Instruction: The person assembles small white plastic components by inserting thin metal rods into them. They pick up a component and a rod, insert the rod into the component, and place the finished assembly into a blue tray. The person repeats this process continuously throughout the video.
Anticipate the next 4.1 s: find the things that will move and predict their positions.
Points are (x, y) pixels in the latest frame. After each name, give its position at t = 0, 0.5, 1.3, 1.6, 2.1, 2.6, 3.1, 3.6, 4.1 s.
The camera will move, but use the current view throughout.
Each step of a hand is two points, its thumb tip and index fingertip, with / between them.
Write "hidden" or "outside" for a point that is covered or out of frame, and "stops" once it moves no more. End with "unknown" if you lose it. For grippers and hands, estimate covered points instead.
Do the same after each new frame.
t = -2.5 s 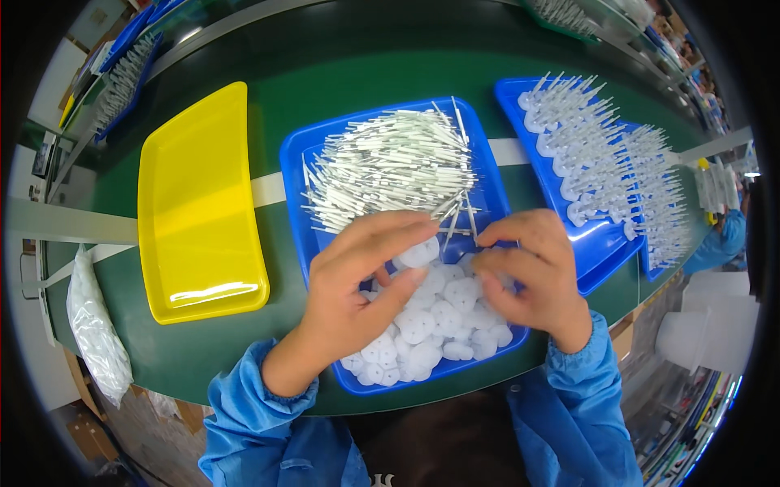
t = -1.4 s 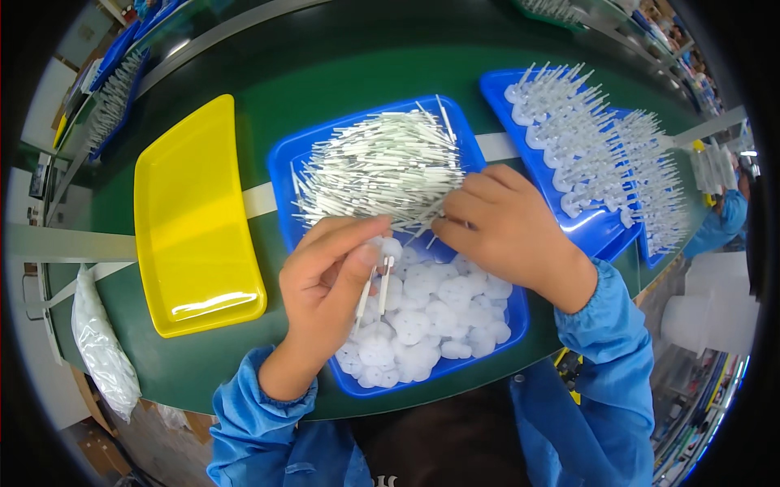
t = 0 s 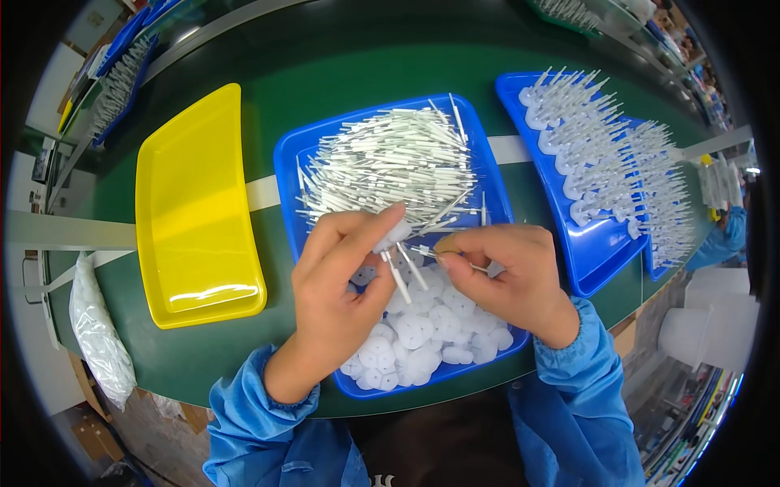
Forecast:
white plastic disc with rods: (391, 235) (396, 235) (395, 232) (398, 232) (405, 249) (408, 247) (408, 254) (415, 259) (446, 300)
thin white-sleeved metal rod: (448, 258) (449, 252) (434, 246) (434, 249) (431, 256) (434, 262) hidden hidden hidden
left hand: (381, 260)/(398, 207) (381, 257)/(395, 214) (383, 254)/(394, 211) (387, 254)/(400, 215) (388, 267)/(408, 229) (389, 270)/(408, 226) (419, 280)/(407, 227) (424, 285)/(420, 227) (444, 320)/(450, 278)
right hand: (439, 265)/(444, 253) (441, 262)/(443, 244) (429, 254)/(430, 233) (425, 263)/(434, 246) (431, 255)/(440, 250) (422, 255)/(429, 250) (445, 275)/(424, 254) (461, 273)/(427, 254) (479, 305)/(470, 276)

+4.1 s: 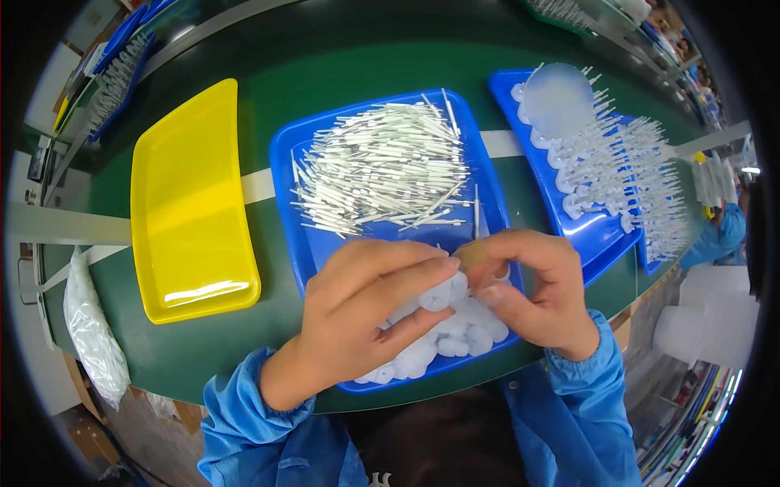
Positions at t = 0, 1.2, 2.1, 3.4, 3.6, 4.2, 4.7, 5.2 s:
white plastic disc with rods: (442, 289) (587, 270) hidden hidden hidden hidden hidden hidden
white plastic disc: hidden hidden hidden (380, 195) (378, 190) (374, 187) (384, 198) (392, 208)
left hand: (440, 310)/(447, 265) (317, 258)/(326, 239) (341, 273)/(360, 250) (375, 214)/(372, 165) (376, 216)/(372, 168) (370, 205)/(377, 167) (381, 215)/(389, 176) (385, 229)/(395, 183)
right hand: (476, 294)/(466, 264) (592, 285)/(598, 276) (478, 228)/(480, 228) (421, 222)/(432, 207) (425, 218)/(434, 206) (416, 223)/(420, 210) (415, 218)/(422, 201) (421, 217)/(429, 212)

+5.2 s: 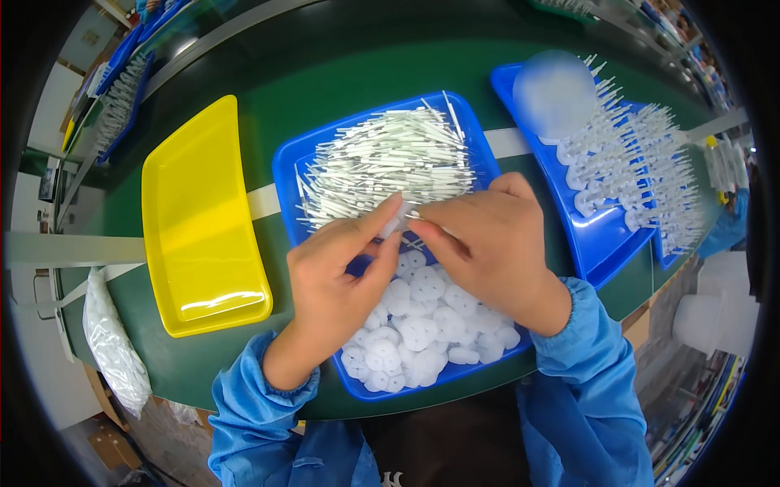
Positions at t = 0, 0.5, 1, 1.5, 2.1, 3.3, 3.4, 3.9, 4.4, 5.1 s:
white plastic disc: (395, 219) (389, 220) (392, 227) (404, 230) (413, 234) (396, 220) (395, 217) (390, 212) (394, 219) (405, 232)
thin white-sleeved metal rod: (422, 222) hidden hidden hidden hidden (413, 262) (414, 259) (424, 251) (418, 259) (433, 261)
thin white-sleeved metal rod: hidden hidden hidden hidden hidden (441, 222) (443, 225) (447, 232) (434, 232) (445, 239)
left hand: (390, 240)/(395, 194) (386, 242)/(390, 197) (393, 247)/(394, 201) (417, 255)/(402, 204) (416, 259)/(421, 210) (395, 237)/(401, 195) (394, 234)/(399, 193) (393, 234)/(394, 192) (396, 233)/(402, 195) (403, 251)/(408, 211)
right hand: (424, 226)/(432, 222) (427, 226)/(424, 218) (425, 229)/(420, 220) (447, 247)/(430, 226) (463, 273)/(446, 261) (436, 234)/(438, 214) (433, 237)/(432, 212) (438, 242)/(440, 222) (430, 241)/(437, 227) (424, 241)/(430, 234)

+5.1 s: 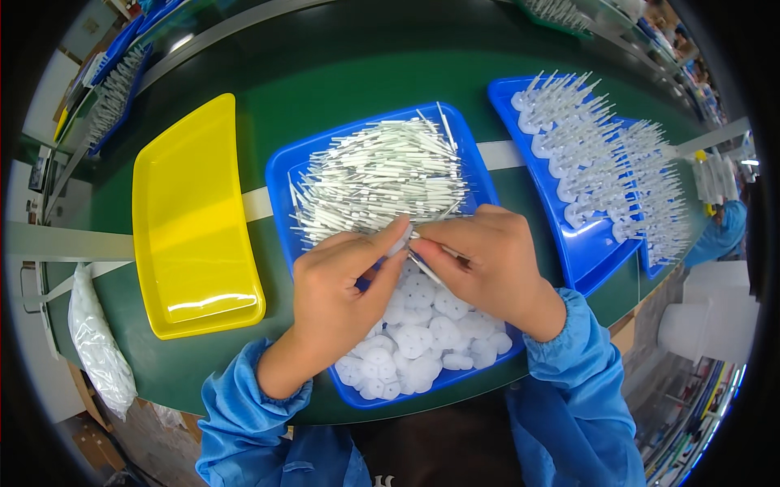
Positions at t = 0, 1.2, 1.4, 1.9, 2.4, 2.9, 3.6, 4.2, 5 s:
white plastic disc: (400, 240) (413, 252) (393, 249) (381, 226) (393, 227) (388, 225) (400, 238) (412, 239) (420, 255)
thin white-sleeved metal rod: (427, 269) (400, 294) (395, 299) (373, 260) (400, 270) (403, 261) (417, 274) (438, 269) hidden
thin white-sleeved metal rod: (439, 247) (417, 283) (413, 290) (401, 247) (417, 266) (412, 257) (424, 271) hidden hidden
thin white-sleeved metal rod: hidden hidden hidden (488, 205) (439, 240) (421, 241) (422, 243) hidden hidden
left hand: (396, 258)/(404, 219) (412, 276)/(422, 226) (397, 262)/(402, 223) (366, 243)/(384, 194) (380, 256)/(391, 194) (377, 245)/(391, 199) (382, 257)/(403, 214) (414, 267)/(409, 210) (423, 283)/(423, 224)
right hand: (418, 248)/(424, 242) (478, 275)/(457, 264) (459, 259)/(452, 251) (476, 229)/(467, 209) (435, 246)/(431, 228) (426, 260)/(425, 239) (423, 247)/(432, 241) (432, 249)/(437, 233) (478, 272)/(445, 256)

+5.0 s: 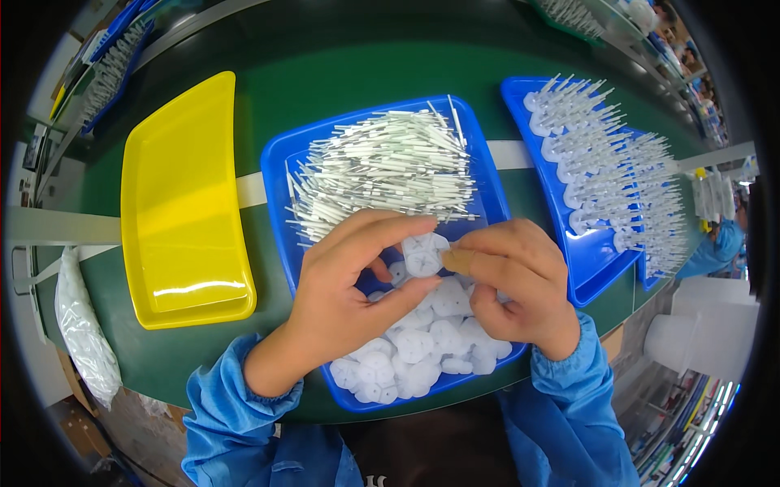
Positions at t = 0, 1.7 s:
white plastic disc: (424, 254) (477, 327)
left hand: (425, 283)/(431, 222) (451, 339)/(499, 303)
right hand: (482, 275)/(452, 257) (507, 343)/(497, 329)

